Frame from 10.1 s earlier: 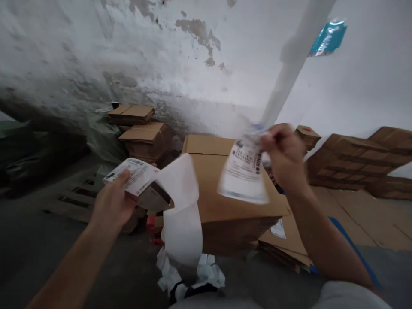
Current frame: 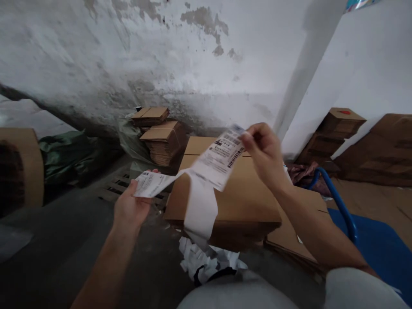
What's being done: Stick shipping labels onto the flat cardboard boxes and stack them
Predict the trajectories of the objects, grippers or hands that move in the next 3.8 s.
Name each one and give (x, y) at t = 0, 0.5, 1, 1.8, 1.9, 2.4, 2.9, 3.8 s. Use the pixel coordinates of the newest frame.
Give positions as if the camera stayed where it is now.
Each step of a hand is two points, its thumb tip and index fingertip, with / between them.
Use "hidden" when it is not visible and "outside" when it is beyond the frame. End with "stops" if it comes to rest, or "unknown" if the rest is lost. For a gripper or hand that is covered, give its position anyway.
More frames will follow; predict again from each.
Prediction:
strip of shipping labels: (174, 185) (178, 183) (183, 181) (173, 199) (177, 194) (181, 194) (183, 204) (202, 193)
flat cardboard box: (229, 185) (236, 180) (283, 221) (283, 221) (283, 221) (283, 221) (283, 221) hidden
white shipping label: (220, 157) (238, 181) (259, 229) (259, 229) (259, 229) (259, 229) hidden hidden
white shipping label: hidden hidden (181, 177) (181, 214) (188, 211) (190, 211) (219, 188) (298, 226)
right hand: (229, 151)/(225, 153) (266, 182)/(267, 180) unknown

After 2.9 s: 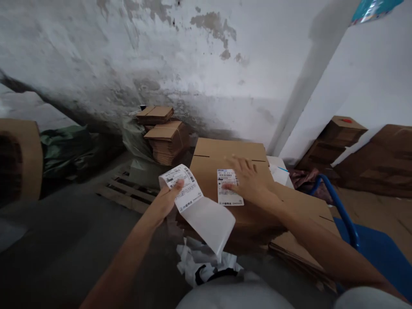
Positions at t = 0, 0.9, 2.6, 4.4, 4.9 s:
strip of shipping labels: (192, 202) (215, 191) (216, 186) (210, 191) (203, 207)
white shipping label: (229, 187) (308, 228) hidden hidden hidden
white shipping label: hidden (216, 187) (314, 225) hidden hidden
white shipping label: hidden hidden (230, 181) (317, 223) (317, 223)
white shipping label: hidden hidden hidden (210, 185) (207, 215)
left hand: (184, 179)/(184, 178) (224, 189)/(226, 176) (227, 194)/(229, 184) (219, 188)/(220, 181) (187, 176)/(206, 180)
right hand: (224, 180)/(228, 163) (293, 186)/(290, 178) (266, 187)/(262, 184) (288, 180)/(278, 181) (219, 191)/(213, 189)

